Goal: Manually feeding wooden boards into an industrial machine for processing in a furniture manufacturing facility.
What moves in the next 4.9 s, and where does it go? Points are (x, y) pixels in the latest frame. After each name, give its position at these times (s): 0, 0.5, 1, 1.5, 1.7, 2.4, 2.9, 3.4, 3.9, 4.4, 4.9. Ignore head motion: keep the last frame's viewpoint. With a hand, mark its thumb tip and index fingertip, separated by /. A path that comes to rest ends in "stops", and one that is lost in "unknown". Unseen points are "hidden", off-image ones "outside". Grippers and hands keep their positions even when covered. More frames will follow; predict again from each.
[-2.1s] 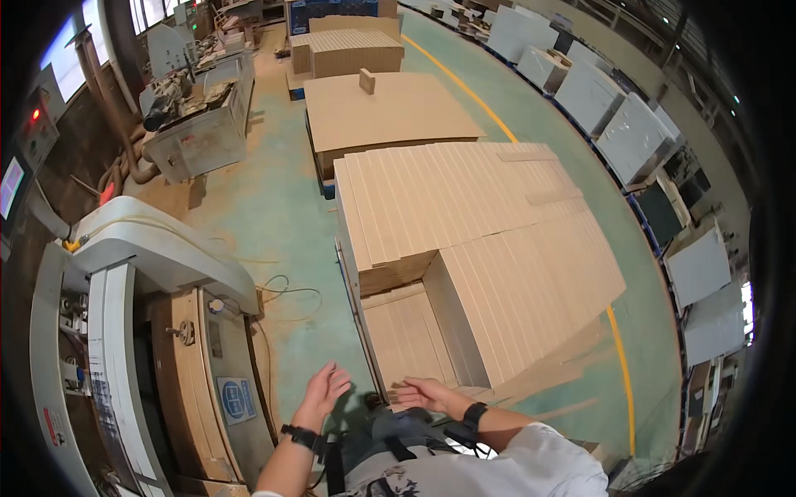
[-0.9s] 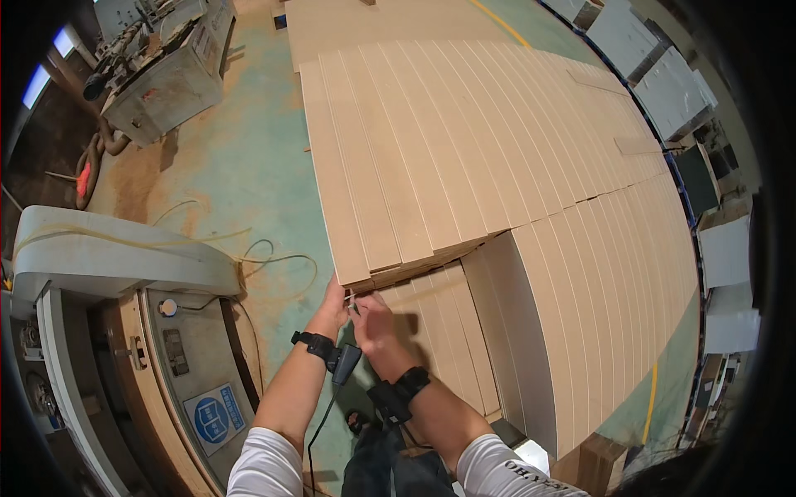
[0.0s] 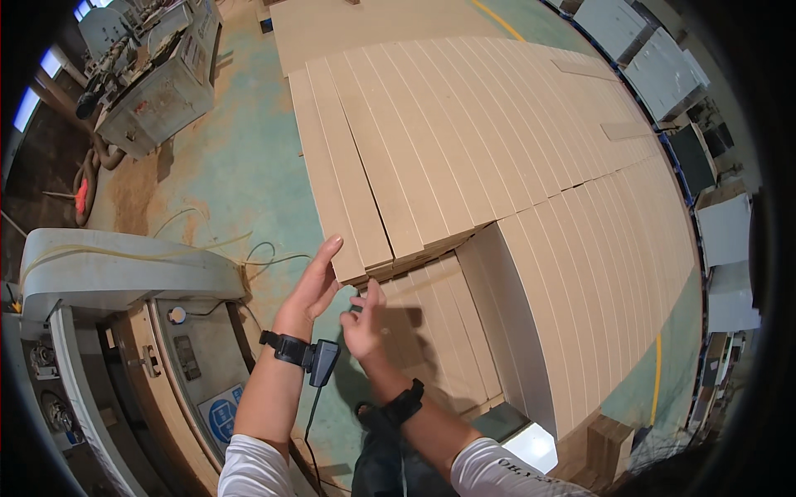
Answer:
bundle of brown wooden boards: (323, 180) (316, 295) outside hidden hidden hidden hidden hidden hidden hidden hidden
bundle of brown wooden boards: hidden (315, 161) (315, 161) (315, 161) (315, 161) (315, 161) (315, 161) (315, 161) (315, 161) (315, 161) (329, 200)
left hand: (335, 238)/(352, 236) (332, 398)/(336, 370) unknown
right hand: (346, 313)/(373, 280) (364, 359)/(358, 348) outside unknown

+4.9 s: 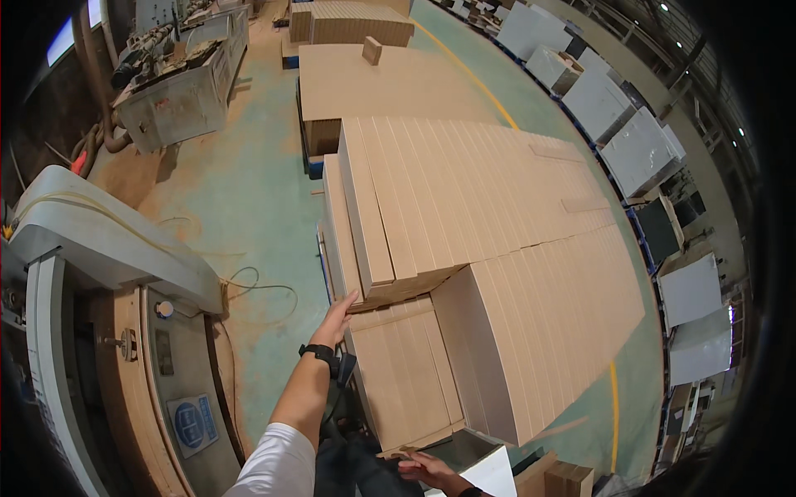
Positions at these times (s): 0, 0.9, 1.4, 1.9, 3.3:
bundle of brown wooden boards: (341, 234) (346, 275) (288, 454) hidden hidden
left hand: (356, 291)/(352, 300) (356, 345)/(351, 333) outside unknown
right hand: (413, 453)/(404, 455) (383, 427)/(374, 428) (299, 446)/(284, 451) outside unknown

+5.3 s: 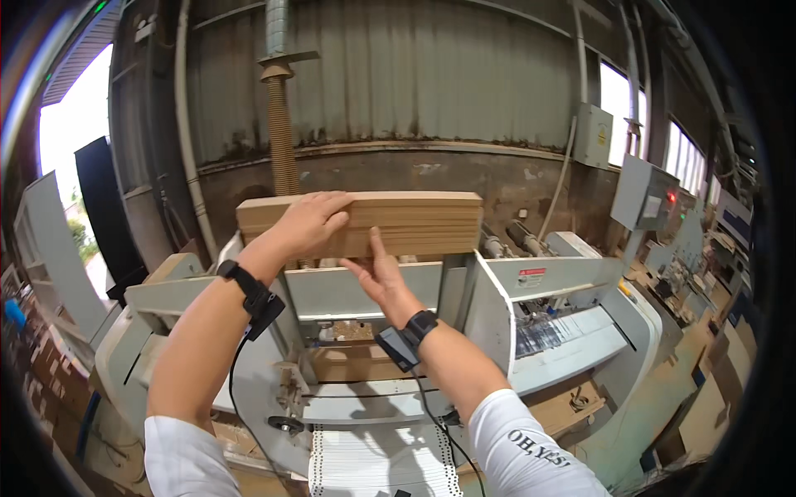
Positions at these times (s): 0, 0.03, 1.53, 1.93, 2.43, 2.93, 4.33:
bundle of brown wooden boards: (361, 225) (360, 227) hidden hidden hidden hidden (359, 342)
bundle of brown wooden boards: (677, 480) (677, 480) (677, 480) (677, 480) (673, 480) outside (381, 229)
left hand: (342, 217)/(349, 196) (342, 219)/(348, 199) (686, 442)/(681, 438) (645, 486)/(626, 489) outside outside (329, 222)/(346, 188)
right hand: (375, 229)/(362, 234) (375, 232)/(361, 236) outside outside outside outside (389, 244)/(381, 240)

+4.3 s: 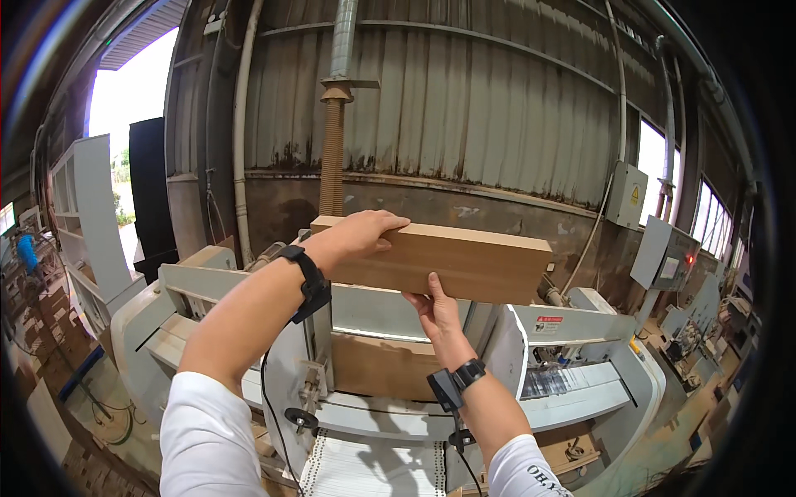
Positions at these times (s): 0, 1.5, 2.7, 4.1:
bundle of brown wooden boards: (429, 261) (389, 320) stops
left hand: (386, 247)/(405, 221) outside (299, 484)/(302, 475) outside
right hand: (433, 275)/(425, 271) outside outside/(451, 487) outside

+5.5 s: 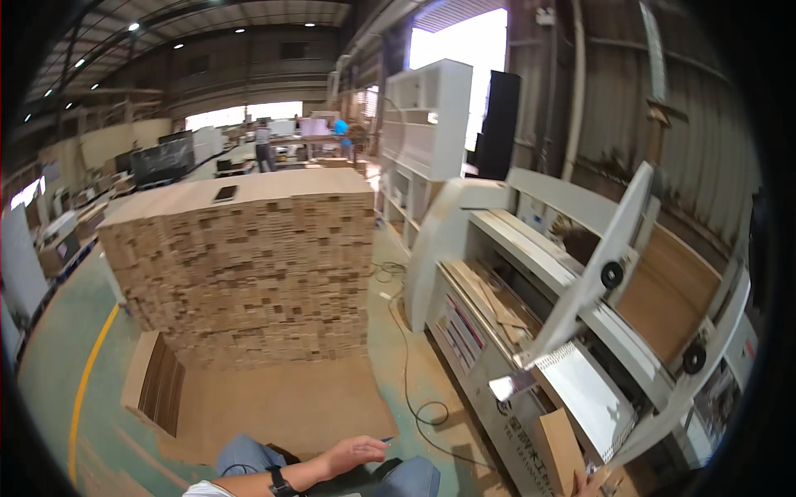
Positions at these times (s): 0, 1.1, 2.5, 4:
bundle of white-edged drilled boards: (562, 450) (173, 388) (179, 391) (179, 391)
bundle of white-edged drilled boards: (577, 404) hidden hidden (570, 419)
left hand: (378, 454)/(384, 449) (179, 446)/(180, 446) (183, 443)/(195, 443) (551, 359)/(550, 358)
right hand: (576, 491)/(590, 469) (183, 392)/(187, 394) (208, 415)/(202, 424) (545, 485)/(567, 475)

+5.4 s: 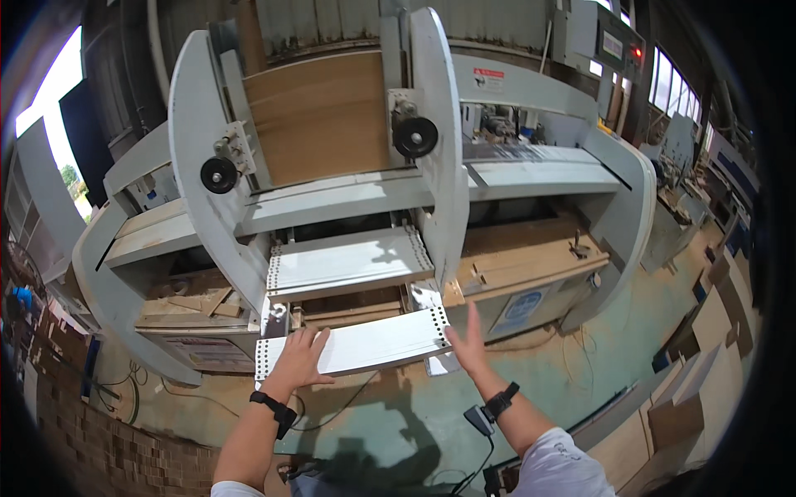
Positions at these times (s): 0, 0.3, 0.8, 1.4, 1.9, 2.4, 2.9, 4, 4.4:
bundle of white-edged drilled boards: (354, 345) (359, 348) (348, 349) (347, 345) (345, 415) (336, 448) (447, 323) outside hidden
left hand: (331, 380)/(326, 331) (331, 382)/(324, 332) (249, 347)/(257, 341) (345, 379)/(330, 324) (349, 438)/(334, 392) (356, 481)/(381, 473) outside/(221, 489) outside unknown
right hand: (445, 331)/(471, 301) (490, 309)/(503, 302) (437, 325)/(439, 308) (442, 322)/(445, 302) (432, 361)/(432, 327) (412, 459)/(403, 455) (461, 353)/(452, 309) outside unknown

